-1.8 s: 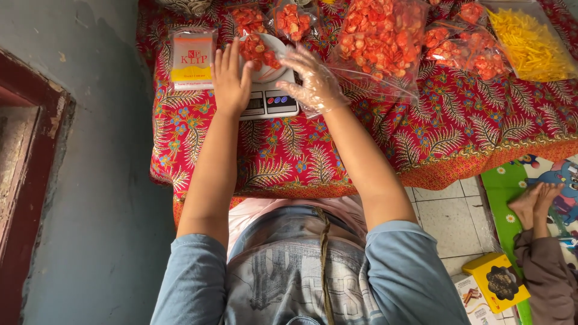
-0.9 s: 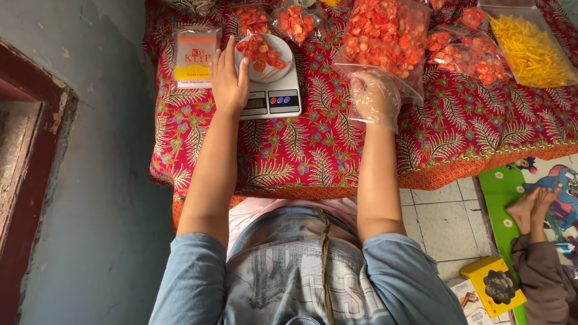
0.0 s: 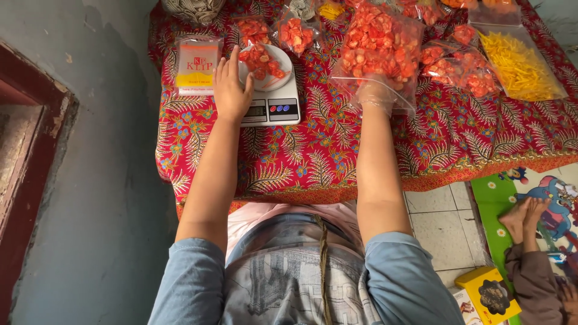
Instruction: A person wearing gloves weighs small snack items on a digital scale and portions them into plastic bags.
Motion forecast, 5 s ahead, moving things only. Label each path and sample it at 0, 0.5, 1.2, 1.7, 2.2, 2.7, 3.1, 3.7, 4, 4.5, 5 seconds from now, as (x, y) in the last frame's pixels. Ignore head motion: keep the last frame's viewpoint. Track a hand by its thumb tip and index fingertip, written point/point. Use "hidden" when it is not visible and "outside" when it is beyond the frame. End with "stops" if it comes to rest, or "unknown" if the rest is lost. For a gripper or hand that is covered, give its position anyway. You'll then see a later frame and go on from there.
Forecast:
small clear zip bag of red snacks: (261, 63) (261, 63) (259, 59) (261, 61) (264, 63) (264, 63) (260, 61) (245, 76) (261, 81) (249, 60) (265, 71)
left hand: (250, 75)/(235, 47) (252, 78)/(240, 51) (271, 82)/(268, 81) (270, 79)/(269, 78) (236, 63)/(241, 57) (254, 82)/(248, 55) (255, 73)/(256, 65) (218, 61)/(219, 56) (242, 62)/(237, 54) (257, 70)/(251, 66) (277, 84)/(267, 72)
right hand: (365, 86)/(370, 86) (366, 79)/(361, 86) (298, 85)/(298, 79) (275, 83)/(272, 81) (302, 62)/(300, 57) (299, 69)/(295, 57) (286, 77)/(293, 51) (271, 91)/(277, 65) (270, 96)/(275, 84) (275, 88)/(280, 67) (277, 87)/(279, 80)

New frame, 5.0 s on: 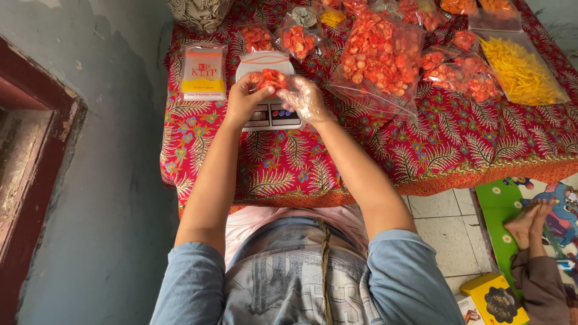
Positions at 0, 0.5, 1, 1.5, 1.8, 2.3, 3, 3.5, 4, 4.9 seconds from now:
left hand: (278, 90)/(269, 78) (228, 71)/(226, 65) (239, 79)/(231, 69) (239, 80)/(232, 69) (240, 80)/(233, 69) (241, 79)/(240, 71) (231, 71)/(241, 71) (233, 71)/(244, 74) (237, 70)/(250, 78) (225, 69)/(236, 67)
right hand: (279, 92)/(281, 86) (305, 81)/(288, 54) (270, 69)/(269, 61) (279, 68)/(277, 56) (289, 67)/(288, 57) (279, 72)/(283, 45) (274, 75)/(270, 62) (284, 64)/(287, 43) (274, 70)/(280, 43) (301, 90)/(283, 65)

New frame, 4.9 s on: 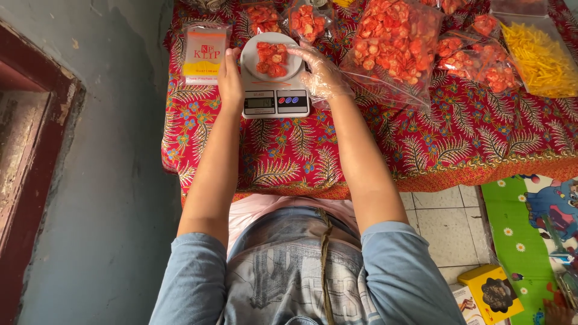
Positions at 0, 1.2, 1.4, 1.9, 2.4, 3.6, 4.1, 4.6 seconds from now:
left hand: (227, 53)/(240, 50) (266, 60)/(252, 41) (265, 60)/(250, 36) (265, 59)/(244, 33) (265, 61)/(257, 57) (286, 77)/(260, 41) (277, 74)/(275, 62) (281, 71)/(275, 63)
right hand: (308, 77)/(290, 49) (282, 62)/(287, 41) (281, 62)/(286, 42) (278, 66)/(276, 42) (289, 68)/(282, 50) (285, 61)/(285, 64) (290, 64)/(297, 41) (278, 73)/(287, 68)

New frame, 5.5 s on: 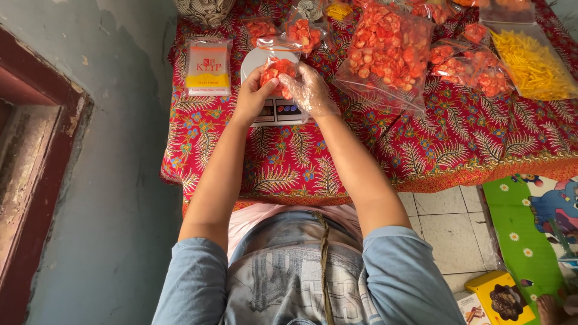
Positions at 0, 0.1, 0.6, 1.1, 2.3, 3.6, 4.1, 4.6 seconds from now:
small clear zip bag of red snacks: (279, 72) (280, 72) (278, 70) (274, 71) (263, 74) stops
left hand: (276, 79)/(275, 66) (273, 77)/(274, 68) (274, 79)/(267, 64) (276, 81)/(270, 69) (252, 88)/(255, 70) (247, 76)/(239, 58) (254, 77)/(255, 70) (252, 77)/(250, 66)
right hand: (275, 78)/(287, 77) (275, 78)/(288, 76) (279, 81)/(283, 75) (278, 79)/(280, 75) (293, 68)/(295, 69) (296, 68)/(297, 61) (301, 63)/(305, 49) (280, 82)/(284, 72)

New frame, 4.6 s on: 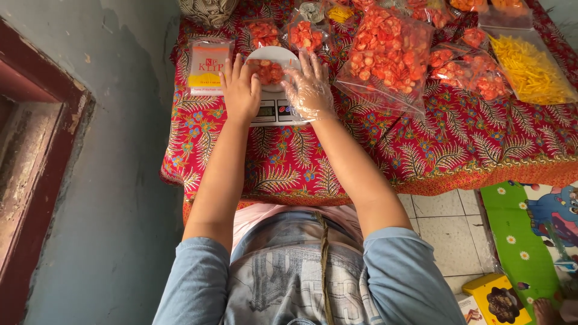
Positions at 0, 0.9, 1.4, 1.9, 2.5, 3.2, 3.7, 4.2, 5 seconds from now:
left hand: (255, 76)/(253, 65) (265, 79)/(268, 73) (262, 76)/(262, 64) (261, 76)/(258, 61) (264, 77)/(265, 77) (257, 82)/(259, 70) (257, 84)/(261, 71) (267, 88)/(267, 71) (268, 86)/(269, 71)
right hand: (283, 82)/(286, 72) (291, 81)/(289, 61) (288, 88)/(282, 78) (288, 85)/(284, 67) (289, 86)/(284, 67) (289, 78)/(289, 64) (293, 77)/(293, 63) (284, 92)/(283, 72) (285, 68)/(289, 61)

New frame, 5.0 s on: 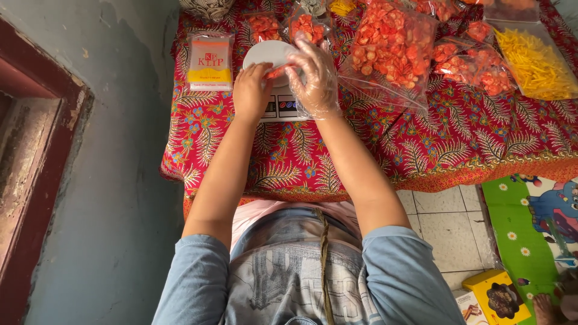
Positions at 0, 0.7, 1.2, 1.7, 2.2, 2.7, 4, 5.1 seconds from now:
small clear zip bag of red snacks: (277, 72) (284, 63) (287, 70) (285, 84) (282, 87) (274, 63) (274, 65) (310, 57)
left hand: (269, 82)/(270, 66) (274, 75)/(277, 66) (277, 78)/(278, 66) (281, 78)/(280, 65) (280, 77)/(278, 70) (226, 58)/(231, 49) (251, 66)/(250, 49) (281, 108)/(263, 63)
right hand: (286, 63)/(290, 56) (303, 64)/(303, 54) (305, 62)/(303, 58) (292, 71)/(294, 67) (288, 75)/(293, 70) (303, 85)/(299, 42) (289, 72)/(290, 68) (324, 54)/(326, 47)

